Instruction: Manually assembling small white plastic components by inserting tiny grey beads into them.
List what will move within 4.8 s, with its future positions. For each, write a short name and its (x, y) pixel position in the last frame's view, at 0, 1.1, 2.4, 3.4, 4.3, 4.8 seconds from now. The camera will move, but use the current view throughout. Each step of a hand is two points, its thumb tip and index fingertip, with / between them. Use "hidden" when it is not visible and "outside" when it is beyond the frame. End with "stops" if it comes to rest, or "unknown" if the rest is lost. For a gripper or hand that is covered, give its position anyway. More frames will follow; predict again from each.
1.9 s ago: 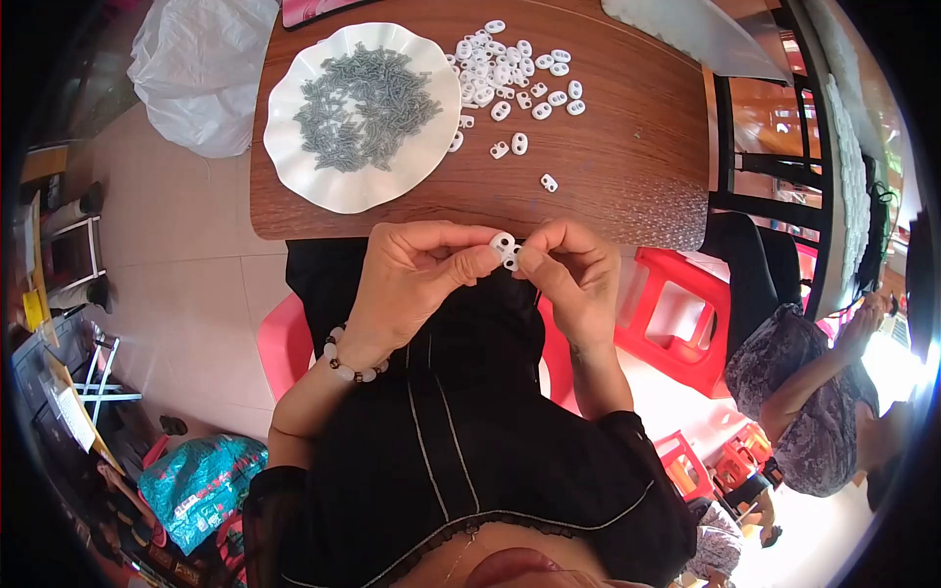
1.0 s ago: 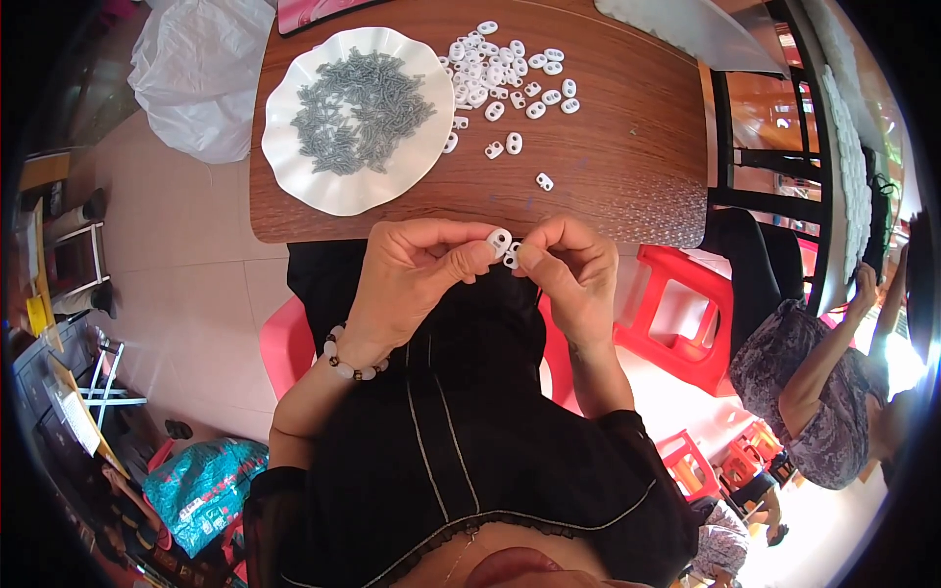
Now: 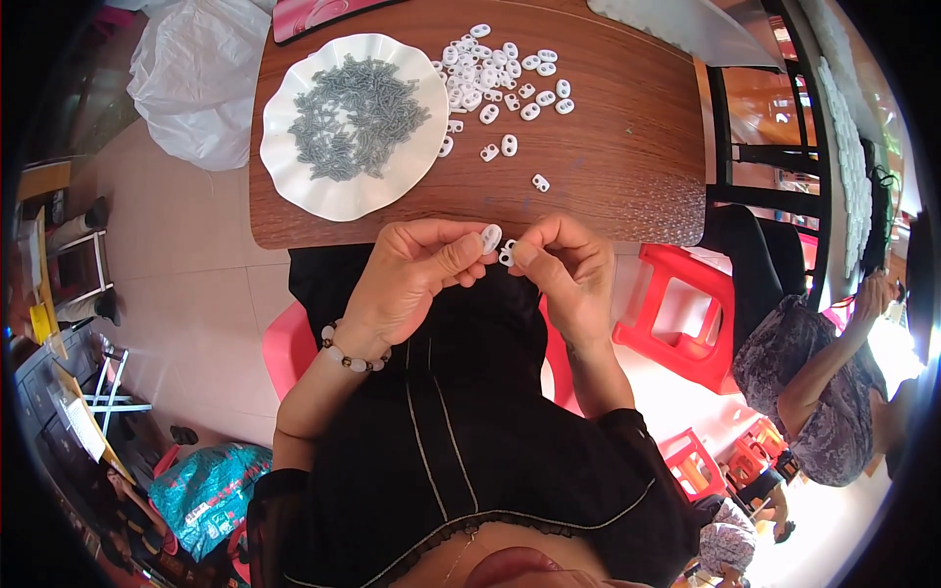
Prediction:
white oval plastic cord-lock shell: (490, 238) (487, 240) (505, 279) (506, 286) (497, 258) (497, 257)
white two-hole plastic insert: (507, 253) (498, 252) (516, 293) (511, 296) (511, 268) (505, 271)
left hand: (472, 241)/(487, 229) (481, 249)/(487, 229) (493, 283)/(503, 267) (489, 293)/(500, 280) (488, 267)/(498, 256) (486, 263)/(494, 254)
right hand: (523, 252)/(523, 255) (511, 248)/(514, 255) (503, 312)/(505, 245) (512, 325)/(474, 265) (506, 279)/(514, 259) (518, 269)/(518, 273)

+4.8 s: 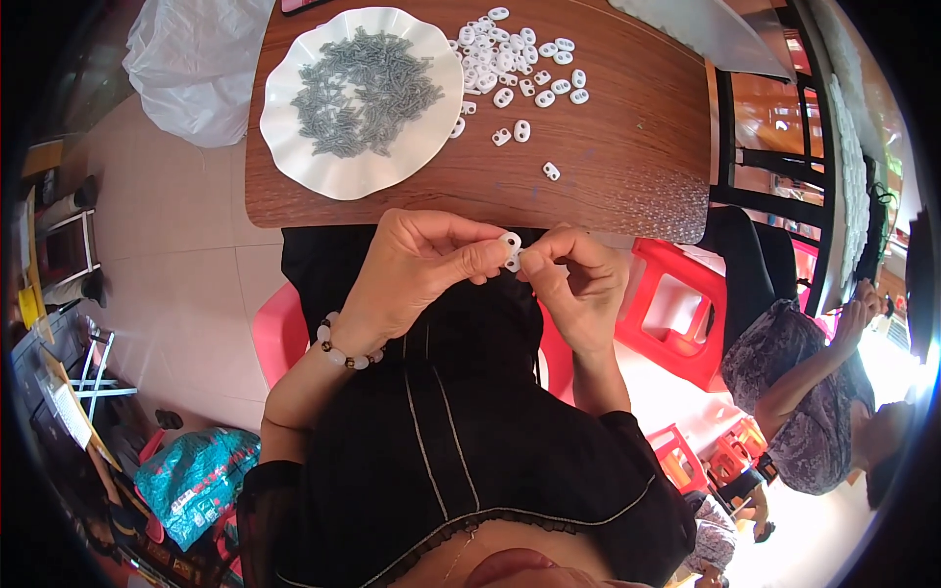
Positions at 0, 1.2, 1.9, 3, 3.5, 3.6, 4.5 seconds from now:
white oval plastic cord-lock shell: (509, 245) (512, 258) (522, 273) (521, 226) (511, 218) (508, 216) (493, 231)
white two-hole plastic insert: (515, 260) (523, 268) (528, 277) (526, 228) (517, 220) (513, 218) (496, 233)
left hand: (498, 251)/(505, 242) (505, 263)/(513, 251) (508, 277)/(515, 267) (507, 233)/(518, 224) (494, 227)/(505, 209) (494, 226)/(505, 209) (476, 231)/(493, 226)
right hand: (529, 259)/(529, 262) (530, 265)/(523, 225) (535, 283)/(493, 247) (555, 228)/(496, 200) (542, 233)/(522, 199) (523, 227)/(520, 205) (508, 236)/(513, 237)

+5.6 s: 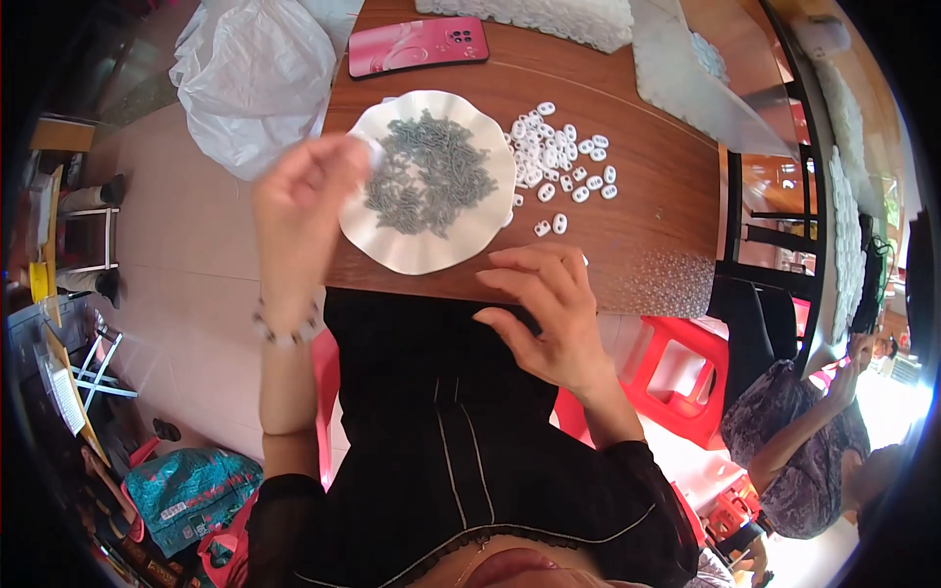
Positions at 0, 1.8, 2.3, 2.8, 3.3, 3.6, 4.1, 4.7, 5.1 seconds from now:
white oval plastic cord-lock shell: (372, 153) (377, 119) hidden hidden hidden hidden hidden hidden hidden
white two-hole plastic insert: (375, 154) (380, 120) hidden hidden hidden hidden hidden hidden hidden
white scalloped plate of grey springs: (426, 182) (424, 227) (413, 186) stops
pile of white plastic parts: (553, 154) (553, 154) (553, 154) (553, 154) (548, 163) (545, 164) (550, 173) (558, 177) (572, 171)
left hand: (358, 152)/(357, 143) (373, 120)/(385, 90) (372, 104)/(387, 91) (323, 117)/(343, 110) (336, 225)/(354, 233) (364, 232)/(377, 239) (369, 236)/(379, 239) (375, 234)/(385, 239) (399, 256)/(403, 258)
right hand: (495, 304)/(500, 278) (470, 322)/(449, 309) (440, 284)/(423, 268) (541, 259)/(542, 240) (500, 217)/(510, 143) (508, 218)/(507, 151) (531, 207)/(529, 164) (540, 202)/(543, 173) (607, 165)/(602, 150)

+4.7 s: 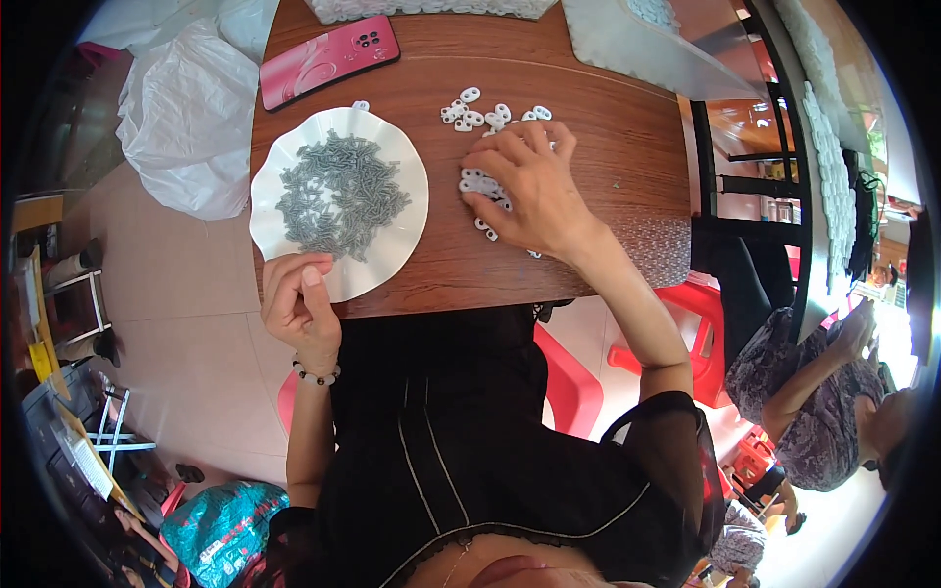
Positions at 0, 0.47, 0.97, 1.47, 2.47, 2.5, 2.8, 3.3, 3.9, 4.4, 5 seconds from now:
white oval plastic cord-lock shell: hidden hidden (519, 199) (504, 233) (455, 292) (454, 292) (460, 282) (463, 299) (374, 277) (310, 260) (335, 225)
white two-hole plastic insert: hidden hidden hidden hidden (512, 189) (512, 189) (519, 205) (476, 291) (474, 298) (481, 287) (488, 274)
left hand: (311, 267)/(325, 268) (335, 285)/(342, 285) (455, 303)/(460, 294) (481, 258)/(490, 236) (449, 282)/(468, 281) (448, 281)/(467, 280) (454, 274)/(470, 273) (462, 289)/(466, 289) (464, 293)/(477, 308) (340, 240)/(337, 252) (353, 223)/(344, 217)
right hand: (478, 195)/(474, 165) (544, 142)/(536, 126) (534, 206)/(531, 190) (520, 241)/(516, 217) (522, 200)/(515, 183) (523, 198)/(517, 181) (523, 214)/(518, 202) (486, 297)/(471, 279) (477, 303)/(476, 289) (488, 287)/(492, 288) (480, 288)/(482, 265)

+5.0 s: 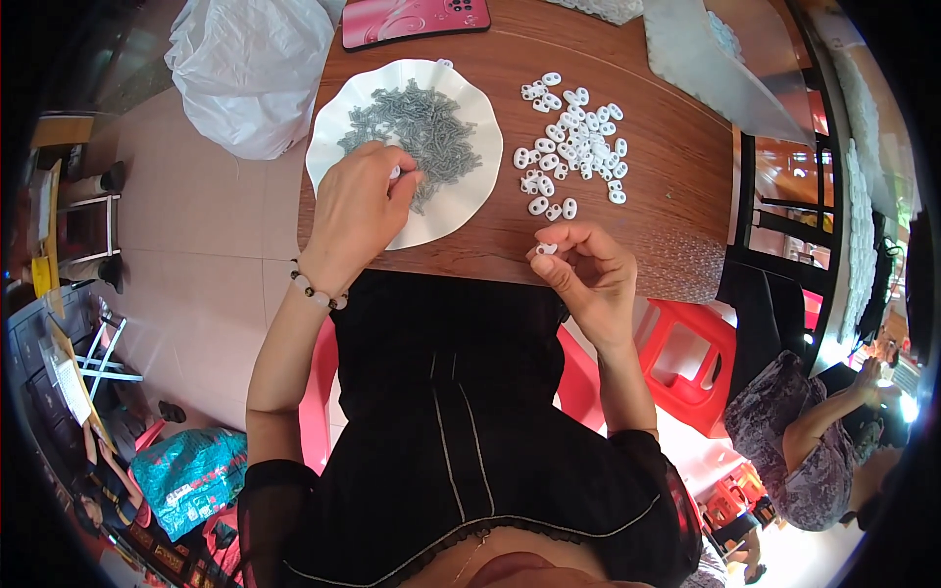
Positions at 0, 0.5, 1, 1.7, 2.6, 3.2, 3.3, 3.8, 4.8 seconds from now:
white oval plastic cord-lock shell: (394, 173) (392, 171) (372, 153) (372, 165) (381, 172) (369, 173) (370, 179) (377, 166) (418, 236)
white two-hole plastic insert: (547, 248) (495, 208) hidden hidden hidden hidden hidden (449, 170) (505, 229)
tiny grey metal spring: hidden (415, 169) (408, 148) (422, 155) (431, 153) (425, 162) (419, 163) (439, 183) (474, 220)
left hand: (415, 175)/(405, 168) (413, 171)/(400, 164) (405, 149)/(401, 157) (410, 150)/(416, 155) (419, 160)/(429, 152) (412, 164)/(415, 162) (414, 162)/(410, 164) (405, 146)/(410, 172) (465, 225)/(464, 232)
right hand: (537, 261)/(541, 239) (505, 211)/(506, 205) (480, 186)/(484, 181) (434, 172)/(438, 154) (441, 163)/(429, 184) (439, 168)/(433, 194) (439, 173)/(433, 194) (434, 178)/(436, 173) (498, 238)/(495, 229)

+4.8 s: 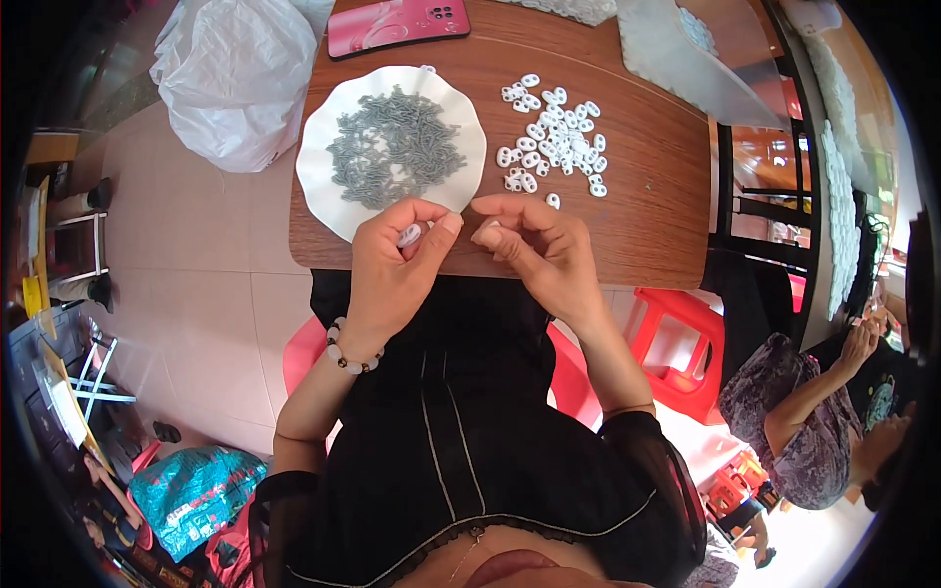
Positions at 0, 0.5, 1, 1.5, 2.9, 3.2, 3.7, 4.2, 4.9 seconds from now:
white oval plastic cord-lock shell: (409, 235) (457, 263) (458, 264) (457, 267) hidden (486, 261) (506, 265) stops
white two-hole plastic insert: (493, 225) (538, 261) (533, 261) (525, 263) (520, 262) (539, 258) (548, 267) (534, 280) (528, 282)
tiny grey metal spring: (462, 218) (510, 252) (512, 253) (514, 260) (508, 259) (528, 255) (535, 265) (522, 276) (518, 279)
left hand: (454, 222)/(453, 229) (503, 253)/(500, 261) (506, 254)/(500, 264) (507, 258)/(503, 263) (468, 244)/(496, 252) (486, 251)/(501, 231) (492, 264)/(511, 254) (488, 266)/(507, 260) (493, 275)/(504, 260)
right hand: (486, 234)/(483, 225) (548, 249)/(536, 242) (540, 257)/(525, 251) (535, 262)/(528, 268) (531, 262)/(522, 268) (547, 259)/(539, 265) (563, 263)/(549, 268) (542, 280)/(538, 288) (538, 280)/(534, 289)

